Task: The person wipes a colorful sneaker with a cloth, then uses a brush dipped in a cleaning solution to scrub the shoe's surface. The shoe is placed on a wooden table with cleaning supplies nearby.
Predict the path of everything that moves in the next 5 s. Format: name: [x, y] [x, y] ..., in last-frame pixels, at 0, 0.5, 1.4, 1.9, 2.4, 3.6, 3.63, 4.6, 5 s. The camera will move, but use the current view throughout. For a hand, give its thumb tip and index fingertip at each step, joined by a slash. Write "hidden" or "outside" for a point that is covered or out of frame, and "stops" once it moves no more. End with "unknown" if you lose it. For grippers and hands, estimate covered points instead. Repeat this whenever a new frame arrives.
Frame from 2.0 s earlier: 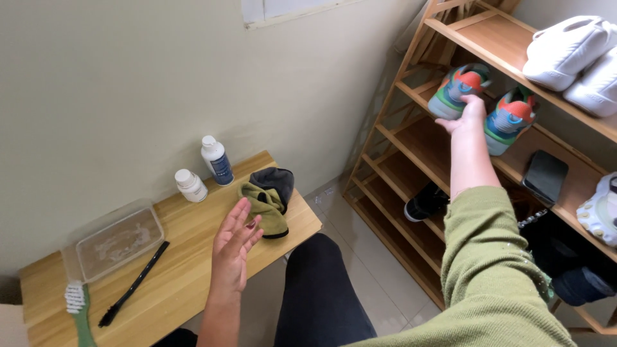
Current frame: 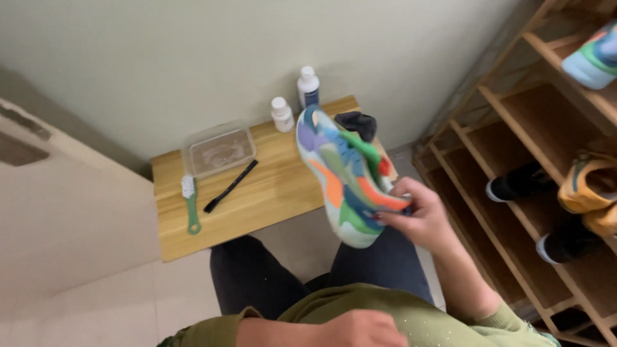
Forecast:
colorful sneaker: [345, 175] [303, 173] [285, 180] stops
olive and gray cloth: [361, 130] [361, 130] [361, 130] [351, 144] [379, 169] [362, 147] [363, 147] [346, 118] [352, 119]
thin black brush: [230, 186] [230, 186] [230, 186] [230, 186] [230, 186] [230, 186] [230, 186] [223, 187] [202, 192]
left hand: outside/[404, 344] [317, 218]/[271, 189] [256, 209]/[230, 181] [317, 150]/[325, 136] [363, 150]/[366, 135] [369, 140]/[381, 121] [367, 142]/[379, 124] [209, 199]/[206, 176] [199, 209]/[187, 203]
right hand: [374, 215]/[391, 204] [305, 226]/[307, 205] [322, 279]/[321, 267] [349, 141]/[351, 137] [396, 126]/[393, 122] [374, 130]/[381, 80] [374, 131]/[378, 93] [341, 142]/[339, 131] [341, 156]/[338, 146]

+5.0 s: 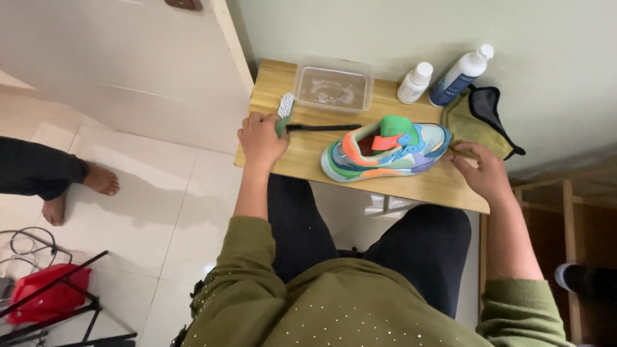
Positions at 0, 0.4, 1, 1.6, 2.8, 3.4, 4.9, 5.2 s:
colorful sneaker: [386, 151] [386, 151] [386, 151] [391, 147] [368, 133] [372, 133] [394, 150] [393, 154]
green brush with white bristles: [282, 119] [279, 119] [326, 116] [473, 146] [405, 138] [412, 134] [432, 159] [444, 137]
left hand: [285, 134]/[277, 122] [276, 135]/[263, 130] [307, 134]/[311, 124] [389, 141]/[395, 114] [334, 157]/[350, 132] [331, 249]/[318, 222] [375, 201]/[358, 145] [367, 199]/[359, 144]
right hand: [453, 158]/[455, 146] [439, 163]/[442, 156] [433, 176]/[425, 165] [454, 143]/[465, 134] [405, 137]/[396, 123] [402, 127]/[399, 125] [414, 169]/[429, 141] [440, 142]/[445, 122]

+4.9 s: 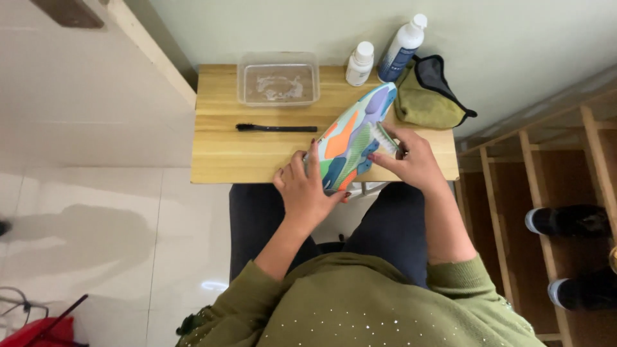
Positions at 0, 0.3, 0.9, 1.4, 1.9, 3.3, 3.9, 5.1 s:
colorful sneaker: [354, 138] [353, 142] [346, 141] [339, 141] [338, 141] [343, 139] stops
green brush with white bristles: [388, 143] [395, 119] [295, 66] [266, 72] [267, 74] [265, 72] [268, 76] [295, 62]
left hand: [342, 195]/[313, 142] [335, 194]/[314, 140] [315, 176]/[304, 136] stops
right hand: [373, 156]/[383, 124] [392, 125]/[394, 104] [298, 76]/[287, 57] [270, 75]/[262, 69] [271, 76]/[265, 73] [270, 80]/[269, 76] [271, 81]/[273, 77] [301, 68]/[296, 59]

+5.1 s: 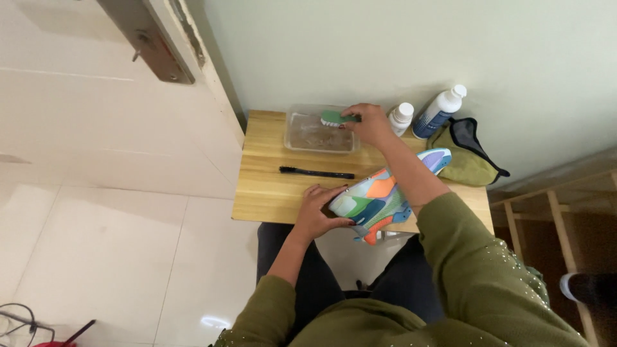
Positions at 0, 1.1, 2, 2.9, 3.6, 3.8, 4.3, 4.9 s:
colorful sneaker: [386, 193] [389, 199] [391, 199] [391, 198] [391, 197] [391, 197] [391, 196] [409, 193]
green brush with white bristles: [340, 119] [348, 119] [353, 127] [354, 130] [352, 128] [353, 127] [363, 116] [430, 197]
left hand: [354, 225]/[345, 186] [355, 228]/[348, 190] [355, 225]/[348, 189] [356, 224]/[349, 188] [357, 226]/[349, 189] [357, 226]/[349, 189] [356, 223]/[348, 188] [402, 241]/[372, 195]
right hand: [345, 124]/[341, 115] [359, 122]/[348, 110] [356, 124]/[351, 119] [350, 129]/[366, 118] [348, 129]/[365, 117] [350, 128]/[367, 117] [364, 122]/[370, 110] [436, 196]/[433, 189]

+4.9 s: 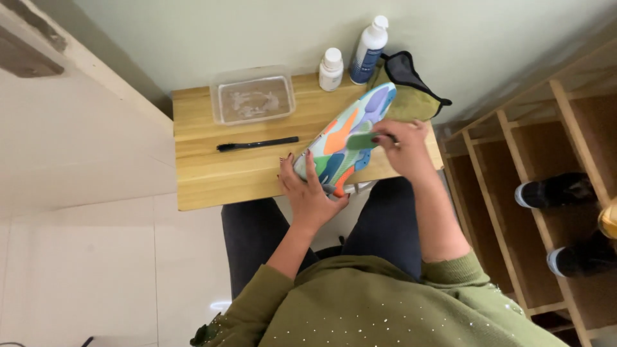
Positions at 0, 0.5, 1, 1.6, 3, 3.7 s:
green brush with white bristles: [370, 141] [361, 137] [368, 129] [343, 145] stops
left hand: [349, 190]/[307, 152] [342, 192]/[309, 154] [334, 194]/[309, 153] [337, 195]/[309, 155] [338, 193]/[310, 156] [342, 191]/[312, 156]
right hand: [377, 138]/[371, 132] [359, 133]/[363, 129] [364, 129]/[371, 123] [346, 141]/[350, 139] [343, 144]/[347, 137] [414, 114]/[377, 123]

